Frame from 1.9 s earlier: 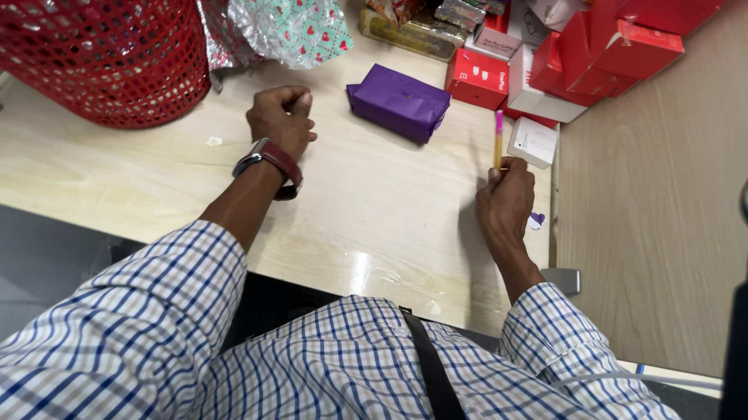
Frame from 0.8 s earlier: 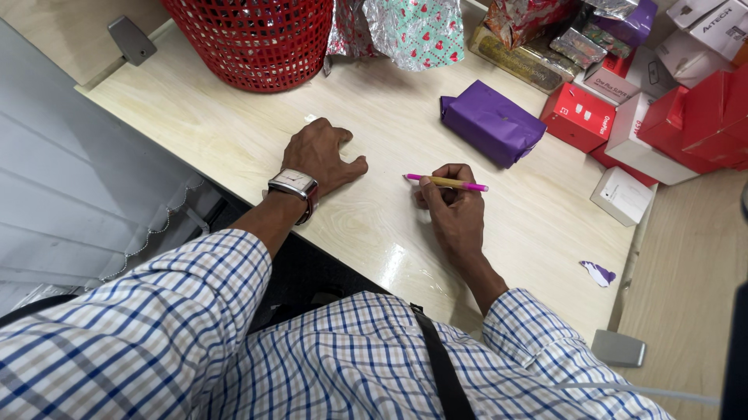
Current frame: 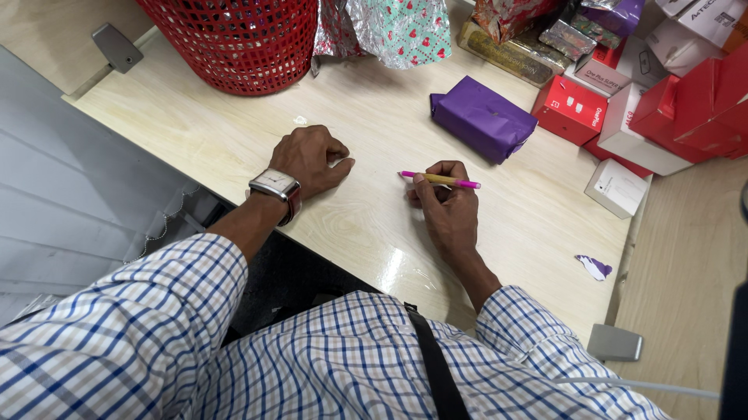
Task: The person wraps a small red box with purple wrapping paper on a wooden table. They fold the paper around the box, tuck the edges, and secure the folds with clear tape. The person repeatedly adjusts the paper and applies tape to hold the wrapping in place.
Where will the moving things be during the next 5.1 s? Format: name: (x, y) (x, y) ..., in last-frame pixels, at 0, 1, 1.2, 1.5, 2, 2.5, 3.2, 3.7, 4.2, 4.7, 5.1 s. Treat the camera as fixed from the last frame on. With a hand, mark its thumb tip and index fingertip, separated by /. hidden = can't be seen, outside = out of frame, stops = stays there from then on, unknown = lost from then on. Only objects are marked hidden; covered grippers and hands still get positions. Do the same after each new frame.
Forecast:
pink and yellow pen: (439, 180) (441, 177) (440, 176) (441, 176) (441, 175) (442, 175) (442, 176) (440, 175) (408, 157) (422, 162) (420, 161)
left hand: (347, 162)/(340, 158) (345, 156)/(344, 154) (341, 152)/(341, 151) (342, 155)/(342, 151) (346, 144)/(344, 146) (341, 155)/(342, 152) (303, 107)/(306, 110) (295, 97)/(300, 107) (317, 123)/(297, 113) (358, 178)/(344, 152) (359, 173)/(346, 152)
right hand: (418, 176)/(426, 176) (420, 173)/(428, 173) (421, 172)/(428, 173) (420, 172)/(429, 172) (421, 172)/(428, 173) (421, 171)/(428, 172) (421, 172)/(430, 172) (419, 170)/(428, 171) (386, 154)/(386, 149) (400, 155)/(399, 152) (399, 154)/(398, 150)

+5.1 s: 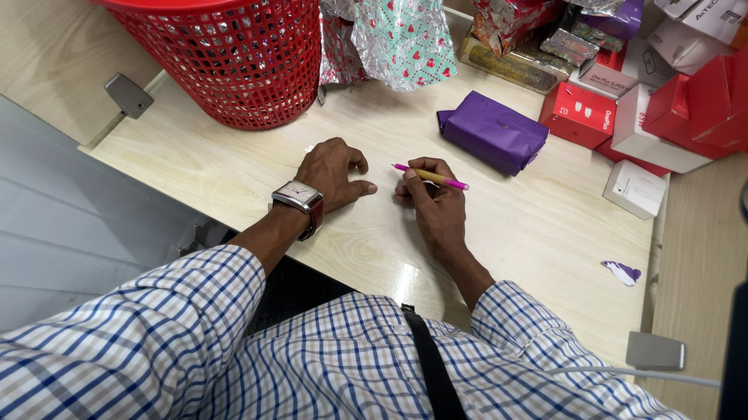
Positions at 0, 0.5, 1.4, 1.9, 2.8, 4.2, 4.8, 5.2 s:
pink and yellow pen: (430, 176) (428, 176) (377, 180) (358, 175) (358, 178) (466, 186) (437, 159) (436, 158)
left hand: (371, 191)/(357, 173) (363, 179)/(358, 176) (336, 121)/(323, 136) (370, 144)/(352, 148) (409, 109)/(387, 107) (370, 192)/(384, 180) (311, 147)/(340, 134) (349, 166)/(348, 152)
right hand: (409, 171)/(408, 167) (407, 171)/(407, 168) (356, 177)/(355, 170) (340, 174)/(342, 163) (338, 173)/(342, 172) (455, 188)/(451, 180) (432, 175)/(433, 180) (430, 176)/(433, 182)

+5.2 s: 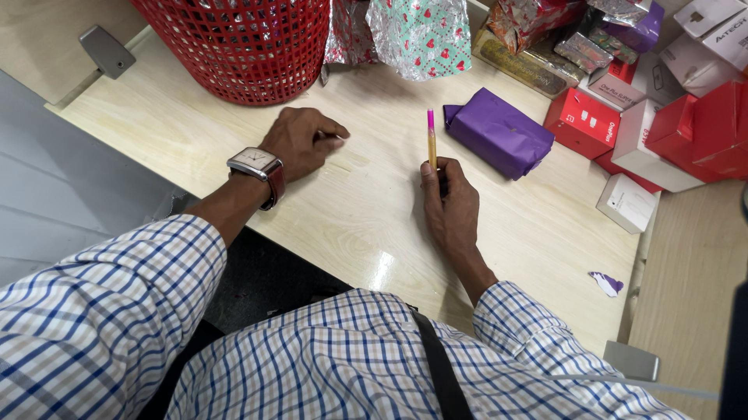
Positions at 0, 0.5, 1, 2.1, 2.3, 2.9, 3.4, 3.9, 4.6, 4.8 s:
pink and yellow pen: (432, 147) (438, 140) (361, 122) (324, 126) (327, 121) (324, 113) (341, 116) (393, 122) (515, 157) (515, 157)
strip of clear tape: (339, 159) (339, 159) (277, 150) (275, 146) (274, 141) (267, 135) (290, 139) (337, 129) (537, 147) (565, 159)
left hand: (344, 147)/(344, 133) (328, 112)/(324, 113) (262, 130)/(266, 136) (270, 136)/(277, 141) (263, 134)/(268, 138) (266, 135)/(273, 142) (316, 145)/(316, 152) (321, 117)/(328, 122) (485, 124)/(486, 132) (513, 135)/(510, 143)
right hand: (425, 165)/(427, 172) (427, 158)/(425, 156) (351, 126)/(348, 118) (320, 137)/(321, 133) (321, 133)/(319, 127) (316, 127)/(318, 124) (328, 117)/(322, 122) (392, 145)/(398, 141) (545, 134)/(492, 174) (546, 137)/(506, 177)

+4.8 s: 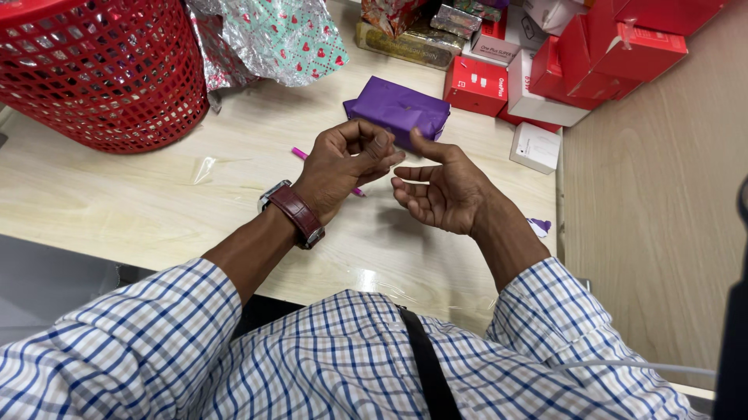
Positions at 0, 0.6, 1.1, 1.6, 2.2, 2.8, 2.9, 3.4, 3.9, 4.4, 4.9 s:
purple-wrapped box: (399, 111) (399, 111) (424, 103) (390, 47) (429, 112) (417, 135) (420, 136) (428, 127) (452, 121) stops
strip of clear tape: (397, 160) (452, 160) (495, 117) (509, 64) (489, 65) (471, 47) (482, 51) (473, 49) (499, 60) (459, 92) (461, 99)
left hand: (384, 136)/(388, 142) (405, 182)/(430, 115) (419, 149)/(441, 58) (338, 23)/(370, 47) (388, 100)/(383, 150) (421, 141)/(427, 91) (428, 142)/(431, 92) (443, 125)/(428, 99) (467, 154)/(457, 99) (469, 166)/(464, 111) (461, 166)/(451, 118)
right hand: (419, 129)/(400, 174) (469, 150)/(474, 148) (514, 116)/(501, 110) (503, 84)/(501, 63) (461, 93)/(467, 77) (440, 97)/(454, 66) (444, 101)/(464, 67) (513, 52)/(548, 40) (527, 54)/(523, 59) (480, 80)/(506, 70) (479, 91)/(513, 72)

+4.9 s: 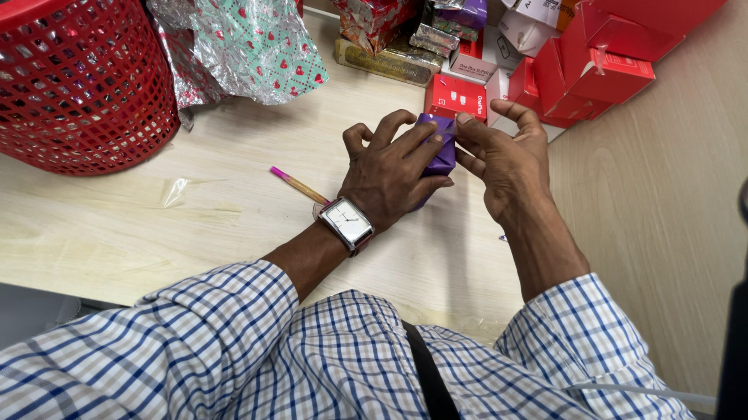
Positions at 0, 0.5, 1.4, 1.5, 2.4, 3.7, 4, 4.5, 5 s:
purple-wrapped box: (435, 149) (426, 151) (414, 154) (412, 152) (384, 131) (413, 168) (419, 170) (411, 154) (420, 155)
left hand: (446, 190)/(436, 144) (435, 180)/(431, 129) (421, 184)/(417, 129) (419, 182)/(412, 127) (344, 117)/(346, 112) (401, 133)/(404, 125) (413, 124)/(410, 130) (414, 158)/(412, 126) (412, 149)/(415, 129)
right hand: (462, 120)/(493, 102) (455, 130)/(496, 120) (434, 133)/(435, 155) (438, 144)/(438, 161) (459, 132)/(446, 135) (418, 142)/(429, 141) (425, 142)/(435, 146) (435, 147)/(438, 109) (430, 149)/(444, 128)

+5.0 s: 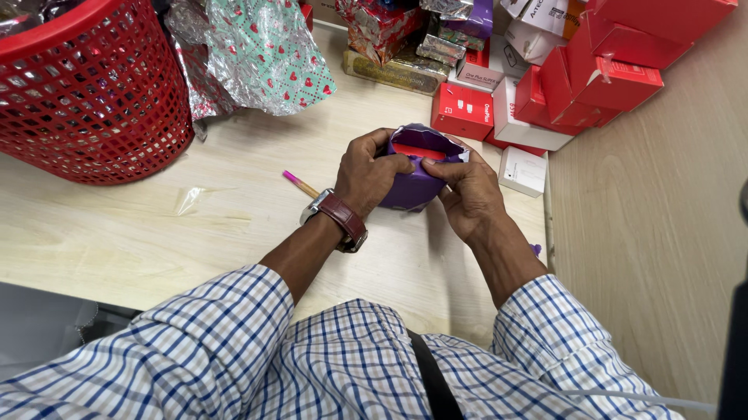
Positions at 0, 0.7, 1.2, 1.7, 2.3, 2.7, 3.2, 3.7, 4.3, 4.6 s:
purple-wrapped box: (418, 167) (411, 167) (404, 172) (402, 161) (400, 158) (405, 163) (400, 153) (403, 154) (406, 149) (407, 144)
left hand: (410, 161)/(413, 142) (406, 157)/(411, 132) (399, 153)/(404, 147) (420, 150)/(385, 152) (404, 118)/(396, 113) (416, 120)/(412, 113) (417, 127)/(407, 112) (420, 128)/(411, 116) (425, 133)/(413, 108) (406, 191)/(410, 153)
right hand: (427, 160)/(441, 140) (437, 168)/(444, 129) (430, 171)/(422, 156) (422, 171)/(420, 158) (397, 181)/(411, 154) (395, 180)/(415, 152) (412, 184)/(411, 152) (417, 171)/(415, 166) (416, 173)/(412, 166) (412, 173)/(416, 157)

